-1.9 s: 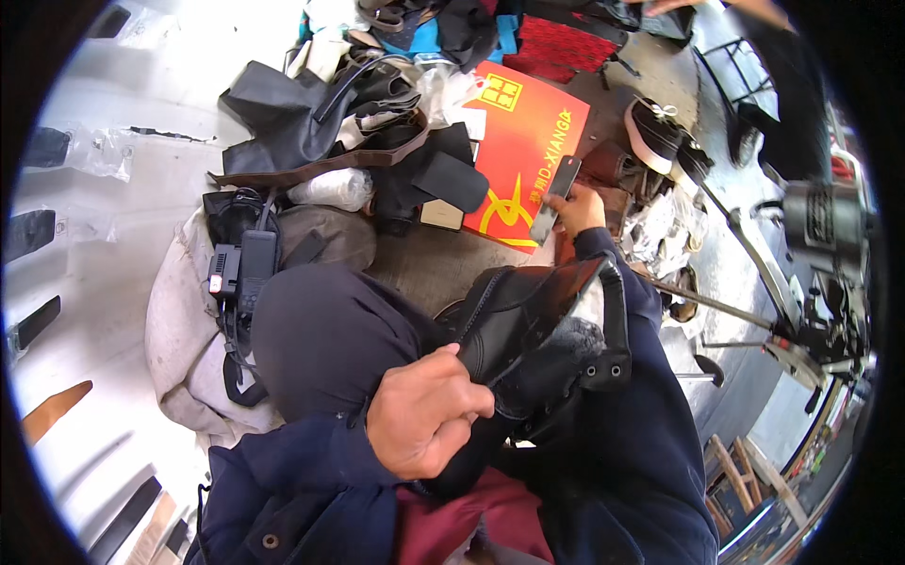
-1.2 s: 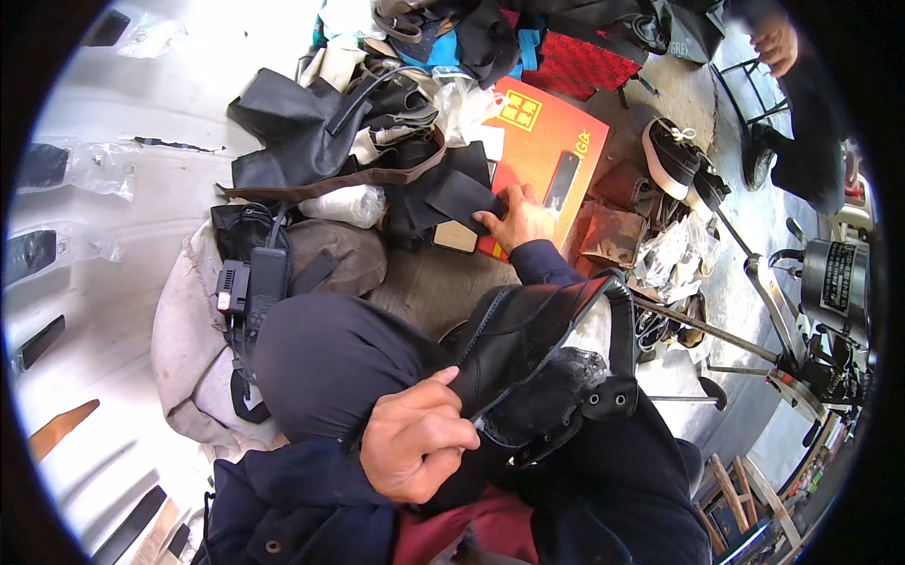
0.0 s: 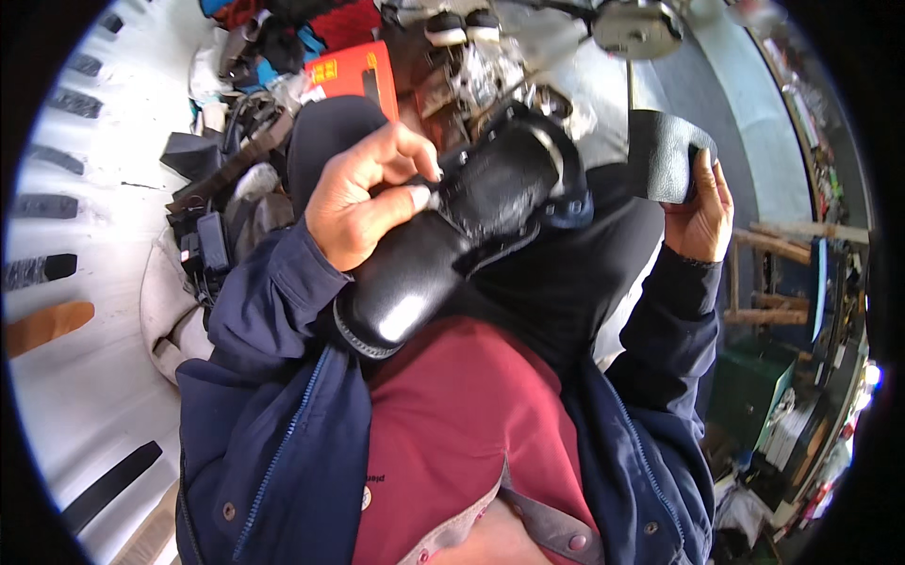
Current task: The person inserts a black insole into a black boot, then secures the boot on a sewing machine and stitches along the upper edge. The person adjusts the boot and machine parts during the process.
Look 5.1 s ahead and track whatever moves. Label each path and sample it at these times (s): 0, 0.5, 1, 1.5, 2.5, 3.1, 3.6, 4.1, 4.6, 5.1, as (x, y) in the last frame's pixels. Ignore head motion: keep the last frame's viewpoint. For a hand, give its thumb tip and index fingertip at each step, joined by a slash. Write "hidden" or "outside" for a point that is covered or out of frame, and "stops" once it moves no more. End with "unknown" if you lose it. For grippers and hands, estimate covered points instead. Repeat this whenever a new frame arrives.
black leather boot: (455, 226) (493, 217) (459, 227) (473, 207) (485, 202) (484, 207) (473, 209) (488, 207) stops
black leather insole piece: (667, 157) (606, 196) (520, 203) (507, 194) (501, 194) (497, 195) (501, 198) (497, 186) stops
left hand: (419, 199)/(426, 176) (457, 211)/(468, 198) (467, 171)/(468, 155) (459, 144)/(503, 103) (500, 153)/(496, 125) (498, 156)/(489, 128) (492, 172)/(482, 142) (460, 258)/(499, 247) (466, 237)/(493, 222) (464, 220)/(486, 214)
right hand: (706, 157)/(691, 143) (653, 167)/(653, 126) (556, 176)/(550, 155) (526, 169)/(549, 158) (527, 165)/(547, 132) (525, 176)/(524, 163) (517, 179)/(521, 158) (510, 172)/(510, 150) (512, 170)/(513, 144) (511, 167)/(511, 143)

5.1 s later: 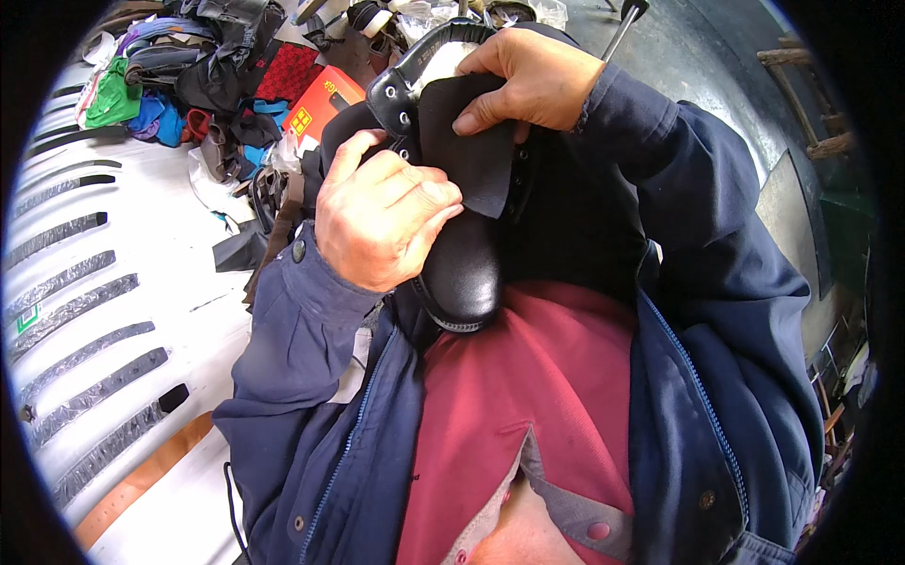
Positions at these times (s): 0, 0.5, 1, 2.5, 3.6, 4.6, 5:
left hand: (444, 206)/(453, 193) (462, 193)/(458, 185) (451, 219)/(451, 200) (451, 210)/(451, 201) (464, 243)/(448, 200) (462, 225)/(468, 199) (458, 192)/(467, 193)

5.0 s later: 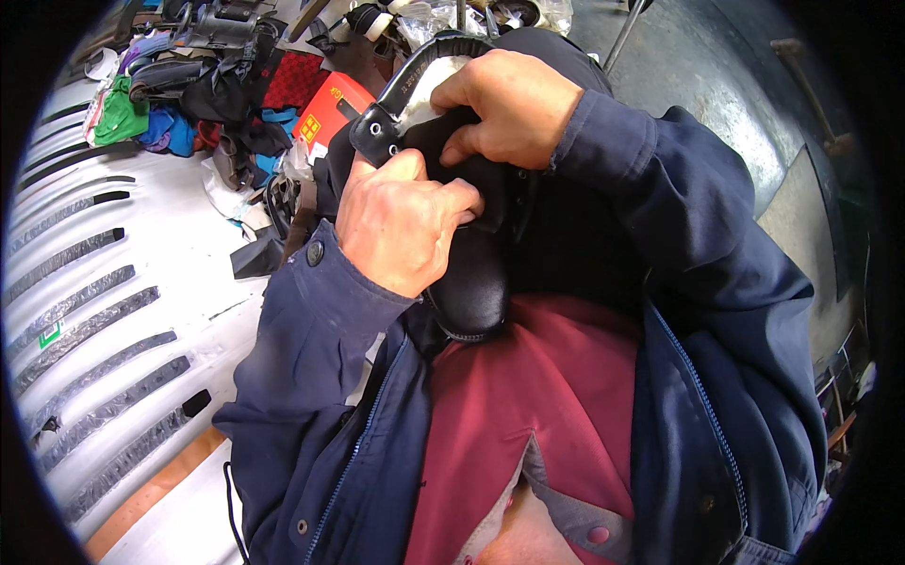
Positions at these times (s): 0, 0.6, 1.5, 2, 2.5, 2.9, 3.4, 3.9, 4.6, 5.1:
left hand: (456, 214)/(465, 214) (470, 211)/(463, 193) (462, 208)/(454, 197) (472, 256)/(479, 219) (482, 257)/(481, 219) (491, 249)/(487, 224) (482, 251)/(482, 220) (477, 256)/(492, 225) (484, 248)/(491, 218) (442, 228)/(459, 208)
right hand: (458, 153)/(439, 113) (463, 152)/(441, 114) (465, 150)/(443, 116) (463, 156)/(443, 116) (468, 154)/(448, 119) (470, 162)/(452, 124) (463, 160)/(448, 122) (466, 162)/(452, 129) (469, 160)/(459, 125) (463, 156)/(456, 112)

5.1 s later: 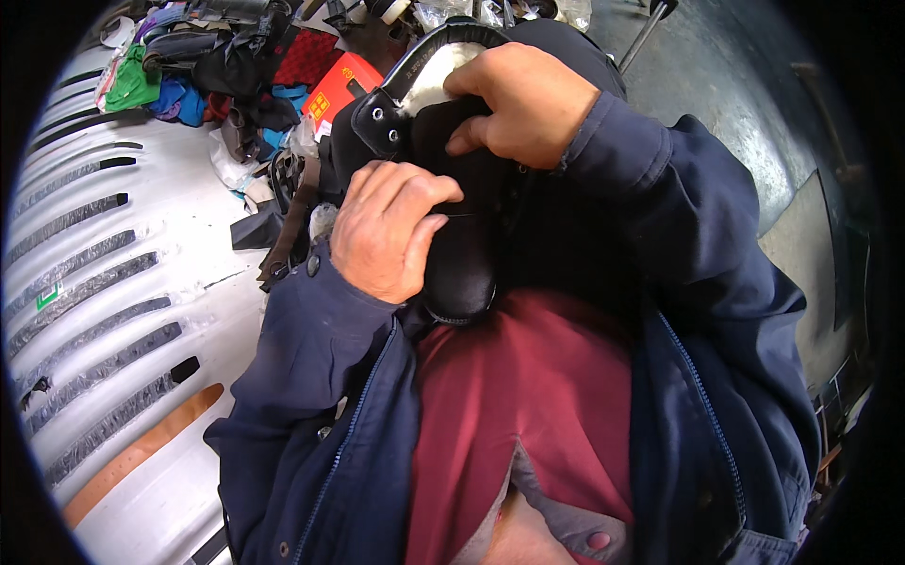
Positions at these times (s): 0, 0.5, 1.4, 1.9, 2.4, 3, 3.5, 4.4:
black leather boot: (450, 181) (443, 190) (456, 193) (454, 188) (457, 182) (461, 190) (467, 198) (451, 202)
black leather insole piece: (455, 155) (458, 155) (469, 157) (469, 157) (478, 167) (481, 162) (492, 173) (493, 162)
left hand: (433, 210)/(450, 191) (403, 196)/(408, 156) (422, 210)/(432, 194) (441, 219)/(433, 204) (449, 221)/(450, 200) (462, 216)/(453, 203) (459, 212)/(440, 203) (422, 204)/(442, 173)
right hand: (460, 140)/(457, 97) (468, 136)/(464, 93) (474, 148)/(479, 112) (473, 156)/(481, 118) (488, 165)/(488, 128) (481, 182)/(489, 127) (508, 237)/(489, 188) (476, 224)/(470, 208)

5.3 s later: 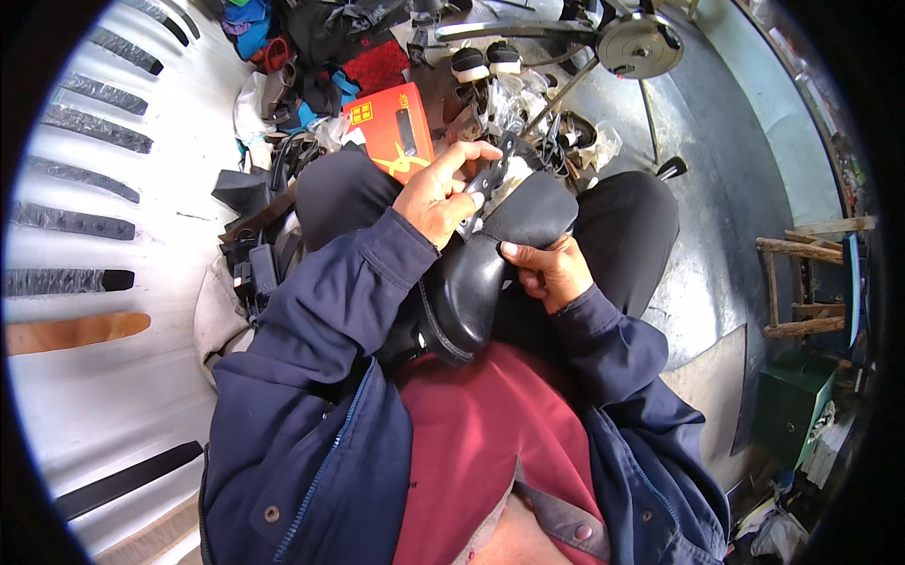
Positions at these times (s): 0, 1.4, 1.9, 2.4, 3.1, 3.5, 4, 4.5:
black leather boot: (481, 254) (423, 100) (416, 122) (429, 117) (442, 87) (441, 74) stops
black leather insole piece: (532, 212) (453, 61) (440, 86) (457, 74) (473, 46) (480, 38) (486, 34) (487, 36)
left hand: (478, 199)/(498, 152) (416, 66)/(419, 47) (398, 96)/(416, 81) (418, 86)/(439, 79) (438, 44)/(447, 31) (443, 28)/(450, 13) (446, 24)/(453, 10) (439, 38)/(443, 34)
right hand: (507, 246)/(511, 243) (438, 85)/(445, 93) (423, 116)/(429, 116) (442, 105)/(449, 112) (456, 67)/(463, 71) (461, 55)/(467, 58) (465, 49)/(472, 52) (464, 50)/(471, 52)

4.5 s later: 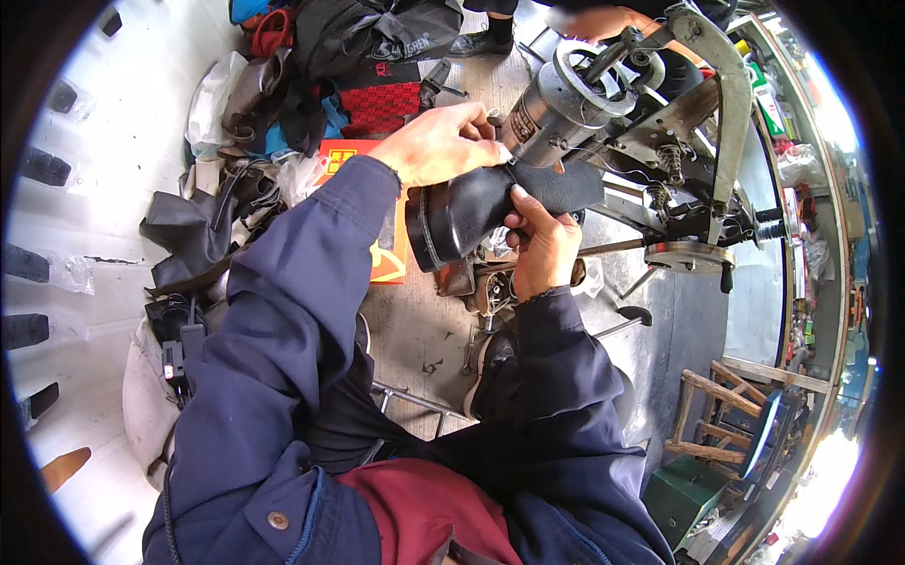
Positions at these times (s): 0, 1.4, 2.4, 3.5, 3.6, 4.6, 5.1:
left hand: (497, 153)/(500, 142) (499, 164)/(515, 123) (503, 173)/(522, 125) (499, 180)/(513, 142) stops
right hand: (521, 191)/(526, 194) (523, 188)/(526, 192) (578, 218)/(589, 211) (601, 171)/(621, 183) (612, 171)/(625, 185) (721, 263)/(720, 275) (702, 268)/(705, 275)

